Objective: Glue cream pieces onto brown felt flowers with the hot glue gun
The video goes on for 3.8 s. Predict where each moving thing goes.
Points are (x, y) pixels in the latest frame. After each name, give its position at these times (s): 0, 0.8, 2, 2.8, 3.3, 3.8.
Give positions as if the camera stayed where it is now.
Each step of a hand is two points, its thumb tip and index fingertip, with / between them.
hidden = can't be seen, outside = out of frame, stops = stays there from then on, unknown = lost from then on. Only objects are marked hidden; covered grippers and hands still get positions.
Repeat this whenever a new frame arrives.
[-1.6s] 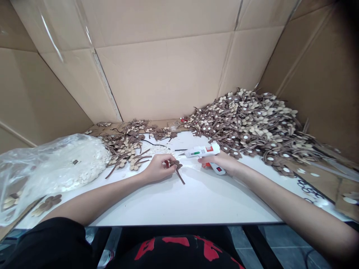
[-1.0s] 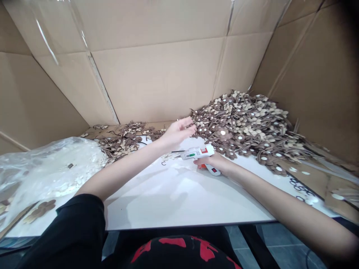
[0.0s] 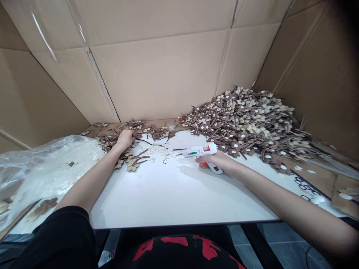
brown felt flower with stems: hidden (144, 126) (173, 168) stops
left hand: (135, 138)/(135, 136) (141, 125)/(142, 119) (169, 157)/(170, 155) (165, 156)/(168, 157) stops
right hand: (198, 161)/(198, 159) (199, 158)/(198, 156) (200, 158)/(202, 159) (197, 168)/(200, 168) stops

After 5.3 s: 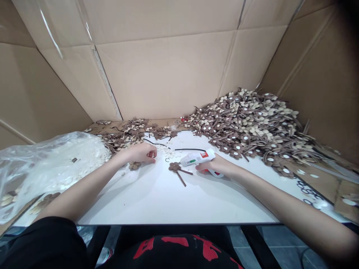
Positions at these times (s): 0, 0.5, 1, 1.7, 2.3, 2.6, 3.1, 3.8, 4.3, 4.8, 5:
small round cream piece: hidden hidden hidden (165, 153) (167, 155) (170, 156) (173, 157) (172, 157) (173, 156) (175, 159) (176, 159)
left hand: (155, 160)/(154, 157) (156, 158)/(159, 158) (158, 158)/(160, 160) (164, 156)/(164, 158) (169, 158)/(168, 160) (171, 160)/(171, 161) (171, 161)/(174, 159) (171, 159)/(172, 160) (172, 157)/(174, 159) (173, 159)/(172, 162) (173, 159)/(172, 162)

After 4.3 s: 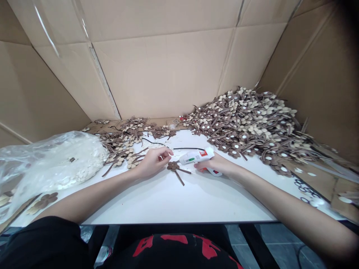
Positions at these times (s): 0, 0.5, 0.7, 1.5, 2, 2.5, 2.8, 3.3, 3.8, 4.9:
left hand: (171, 157)/(172, 158) (171, 158)/(171, 161) (172, 159)/(171, 161) (170, 161)/(172, 164) (171, 162)/(172, 164) (171, 165)/(172, 168) (171, 166)/(173, 169) (173, 166)/(174, 168) (171, 168)/(175, 168) (174, 167)/(175, 165)

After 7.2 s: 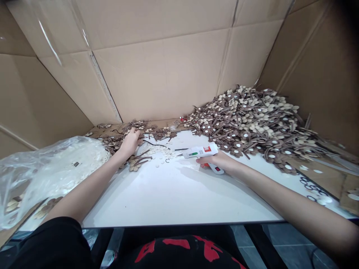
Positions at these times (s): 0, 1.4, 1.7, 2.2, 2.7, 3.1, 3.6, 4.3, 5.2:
brown felt flower with stems: hidden (164, 153) (173, 174) (179, 172) (179, 172) (179, 172) (179, 174) (177, 167) (177, 167)
left hand: (141, 140)/(143, 135) (167, 144)/(170, 144) (166, 148)/(169, 147) (173, 169)/(175, 171) (161, 161)/(164, 162) (164, 162)/(164, 162) (178, 178)/(179, 181) (170, 156)/(171, 158) (171, 159)/(173, 160)
right hand: (199, 162)/(199, 160) (200, 160)/(201, 159) (202, 158)/(204, 158) (202, 158)/(202, 155) (202, 159)/(203, 158) (202, 160)/(203, 159) (201, 160)/(202, 158) (201, 166)/(200, 163) (202, 167)/(207, 168)

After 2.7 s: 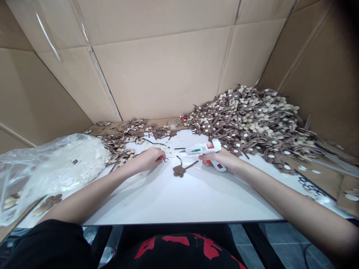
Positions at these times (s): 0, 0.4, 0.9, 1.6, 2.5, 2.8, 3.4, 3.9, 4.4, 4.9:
white hot glue gun: (209, 148) (209, 148) (208, 148) (205, 155) stops
left hand: (160, 160)/(164, 161) (163, 161)/(164, 161) (178, 177)/(179, 179) (170, 155)/(171, 156) (170, 158)/(172, 159) (171, 158)/(173, 159) (173, 159)/(174, 158) (172, 156)/(172, 158) (173, 157)/(174, 159) (174, 159)/(174, 162)
right hand: (202, 158)/(203, 157) (201, 159)/(203, 159) (201, 159)/(202, 157) (201, 165)/(199, 162) (202, 167)/(206, 167) (202, 167)/(205, 167) (202, 166)/(204, 166) (202, 166)/(200, 164) stops

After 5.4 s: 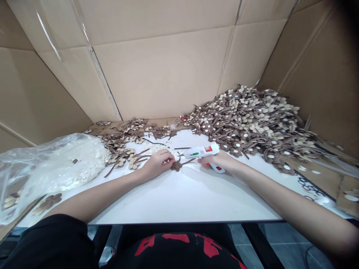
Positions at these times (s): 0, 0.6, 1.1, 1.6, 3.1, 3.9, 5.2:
brown felt flower with stems: (176, 166) (177, 166) (177, 166) (177, 166) (176, 166) (179, 169) (225, 143)
left hand: (174, 160)/(174, 162) (174, 166)/(177, 166) (172, 167)/(178, 166) (172, 166)/(178, 167) (171, 167)/(179, 167) (179, 169)/(177, 166) (208, 149)/(211, 133)

